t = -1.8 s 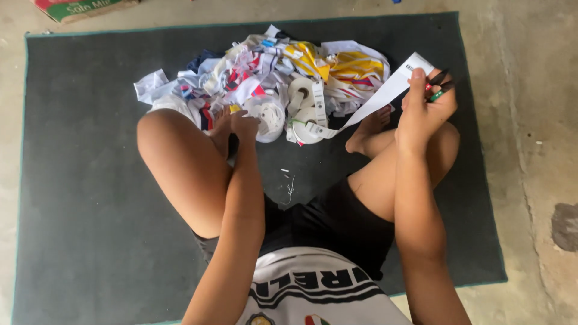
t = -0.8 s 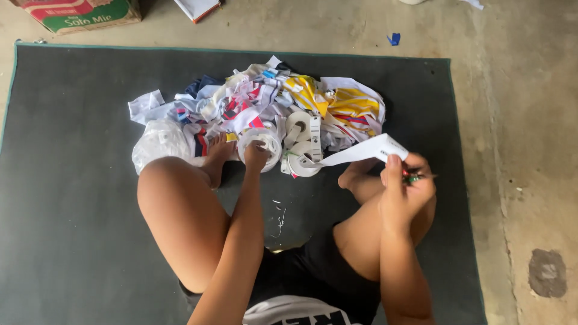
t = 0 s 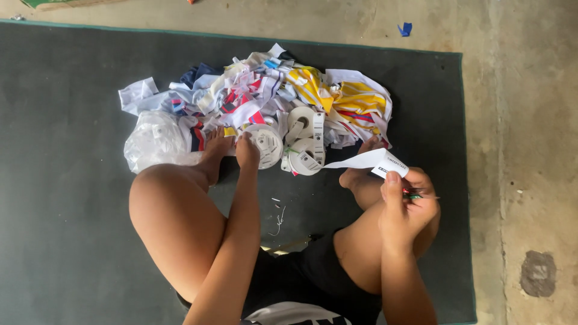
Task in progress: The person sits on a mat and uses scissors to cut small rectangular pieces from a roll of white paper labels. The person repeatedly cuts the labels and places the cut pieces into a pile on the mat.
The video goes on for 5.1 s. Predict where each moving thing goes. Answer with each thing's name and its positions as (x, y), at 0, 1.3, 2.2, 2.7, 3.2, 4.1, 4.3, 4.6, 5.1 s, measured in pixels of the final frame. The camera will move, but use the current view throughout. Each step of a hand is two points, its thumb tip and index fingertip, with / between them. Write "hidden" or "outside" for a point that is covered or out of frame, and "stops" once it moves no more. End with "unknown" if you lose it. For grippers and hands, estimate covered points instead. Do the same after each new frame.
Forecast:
small red and green scissors: (415, 194) (330, 192) (338, 171) (336, 175) (334, 174) stops
white label roll with unrolled strip: (370, 161) (302, 172) (311, 190) (318, 186) (319, 188) stops
left hand: (252, 143)/(250, 135) (308, 179)/(298, 137) (317, 200)/(323, 168) (319, 200)/(328, 169) (320, 203)/(329, 171) stops
right hand: (394, 173)/(397, 173) (308, 195)/(312, 187) (350, 158)/(342, 176) (345, 163)/(341, 180) (343, 162)/(340, 179) stops

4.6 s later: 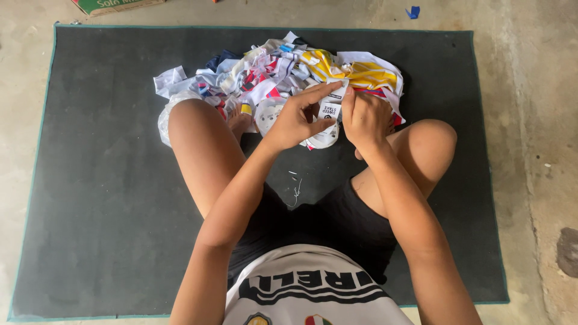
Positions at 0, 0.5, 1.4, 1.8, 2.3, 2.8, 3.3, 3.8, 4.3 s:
small red and green scissors: (342, 104) (342, 104) (353, 99) (375, 87) (428, 85) (430, 96) (423, 99) (413, 99) (397, 97)
white label roll with unrolled strip: (332, 103) (333, 103) (333, 90) (340, 88) (363, 89) (373, 101) (367, 80) stops
cut white label: hidden hidden (327, 117) (329, 118) (291, 99) (275, 117) (274, 114) (277, 113) hidden
left hand: (333, 121)/(339, 83) (333, 122)/(340, 84) (333, 120)/(335, 77) (335, 120)/(336, 76) (298, 101)/(298, 93) (270, 114)/(270, 111) (273, 115)/(273, 111) (280, 122)/(273, 110) (357, 62)/(361, 29)
right hand: (349, 88)/(352, 111) (349, 88)/(351, 111) (367, 82)/(351, 107) (347, 88)/(351, 77) (404, 69)/(403, 64) (404, 77)/(407, 69) (393, 84)/(396, 75) (385, 84)/(387, 77) (375, 83)/(373, 80)

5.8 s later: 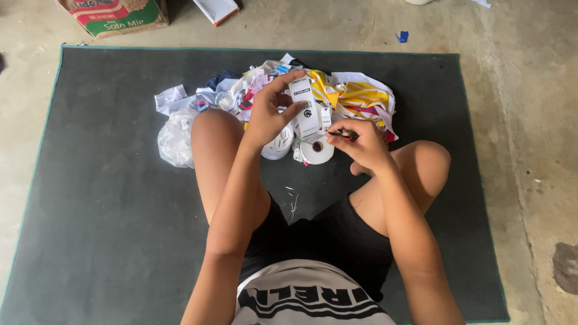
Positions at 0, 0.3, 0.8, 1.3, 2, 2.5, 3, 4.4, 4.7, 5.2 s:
small red and green scissors: (343, 135) (351, 127) (352, 124) (347, 125) (346, 128) (345, 128) (344, 128) (346, 128) (357, 121) (354, 103)
white label roll with unrolled strip: (306, 108) (310, 107) (325, 126) (330, 129) (332, 131) (332, 131) (332, 131) (334, 130) (333, 120) (332, 109)
left hand: (303, 102)/(302, 67) (313, 114)/(314, 76) (330, 133)/(342, 91) (333, 139)/(347, 99) (334, 140)/(345, 96) (334, 142)/(345, 96) (334, 142)/(347, 97) (339, 146)/(351, 100) (336, 142)/(347, 92) (307, 129)/(311, 87)
right hand: (327, 135)/(329, 133) (363, 107)/(343, 134) (359, 102)/(354, 128) (351, 107)/(354, 132) (350, 109)/(354, 134) (350, 108)/(354, 134) (351, 109)/(355, 134) (350, 110)/(353, 133) (363, 101)/(347, 119) (353, 84)/(333, 88)

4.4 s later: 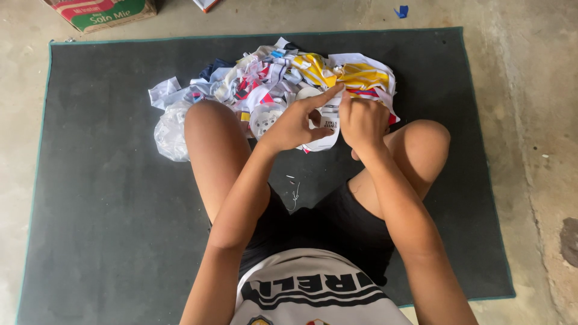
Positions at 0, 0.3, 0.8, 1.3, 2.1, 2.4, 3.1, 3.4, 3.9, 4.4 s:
small red and green scissors: (341, 113) (352, 104) (349, 85) (354, 72) (360, 68) (357, 65) (351, 73) (336, 86) (327, 106) (326, 109)
white label roll with unrolled strip: (328, 116) (326, 105) (326, 93) (322, 82) (324, 57) (320, 54) (321, 60) (307, 89) (294, 93) (291, 91)
cut white label: hidden hidden (300, 108) (276, 116) (268, 118) (268, 119) hidden hidden hidden hidden
left hand: (334, 132)/(344, 83) (331, 128)/(339, 75) (302, 115)/(304, 71) (286, 121)/(289, 120) (265, 117)/(265, 115) (264, 122)/(261, 119) (307, 37)/(316, 36) (303, 74)/(303, 57) (292, 85)/(290, 67) (292, 91)/(284, 62)
right hand: (345, 93)/(350, 117) (358, 83)/(342, 103) (346, 65)/(326, 71) (332, 63)/(329, 55) (344, 56)/(335, 46) (342, 56)/(333, 48) (335, 66)/(323, 60) (317, 85)/(308, 77) (307, 109)/(302, 108) (305, 113)/(301, 109)

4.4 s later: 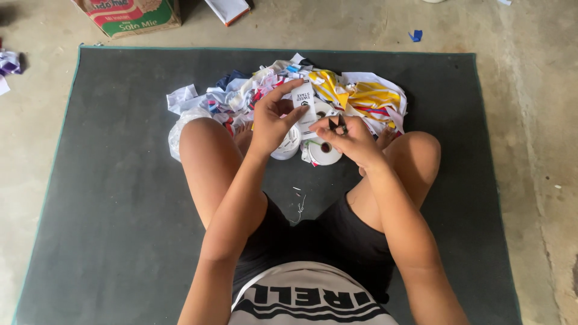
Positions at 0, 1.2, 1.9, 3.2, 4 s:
white label roll with unrolled strip: (305, 108) (326, 127) stops
left hand: (306, 108)/(300, 81) (327, 144)/(333, 103) stops
right hand: (317, 130)/(313, 126) (345, 106)/(347, 131) stops

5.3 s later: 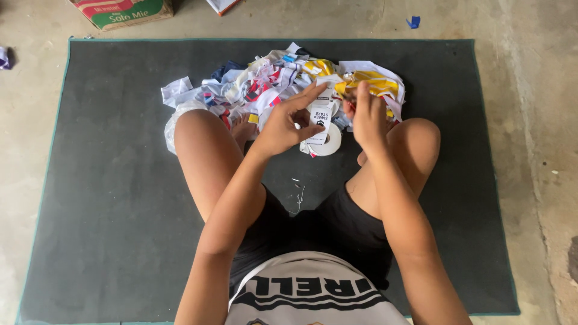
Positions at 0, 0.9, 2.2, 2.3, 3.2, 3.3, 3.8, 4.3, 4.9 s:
small red and green scissors: (349, 100) (401, 91) (397, 95) (396, 95) (356, 113) (356, 116) (350, 108) (348, 88) (352, 95)
white label roll with unrolled strip: (323, 95) (356, 90) (346, 81) (344, 80) (315, 83) (314, 83) (308, 83) (322, 79) (329, 99)
cut white label: (318, 124) (267, 96) (275, 117) hidden hidden hidden hidden hidden hidden
left hand: (324, 130)/(326, 83) (275, 106)/(274, 94) (284, 111)/(271, 108) (301, 94)/(295, 92) (304, 61)/(315, 48) (304, 64)/(312, 48) (311, 82)/(312, 66) (328, 84)/(321, 56) (334, 103)/(336, 70)
right hand: (367, 84)/(346, 115) (433, 79)/(382, 73) (434, 84)/(373, 75) (430, 81)/(372, 67) (352, 113)/(322, 102) (348, 120)/(322, 109) (364, 79)/(336, 105) (355, 67)/(354, 104) (366, 76)/(362, 100)

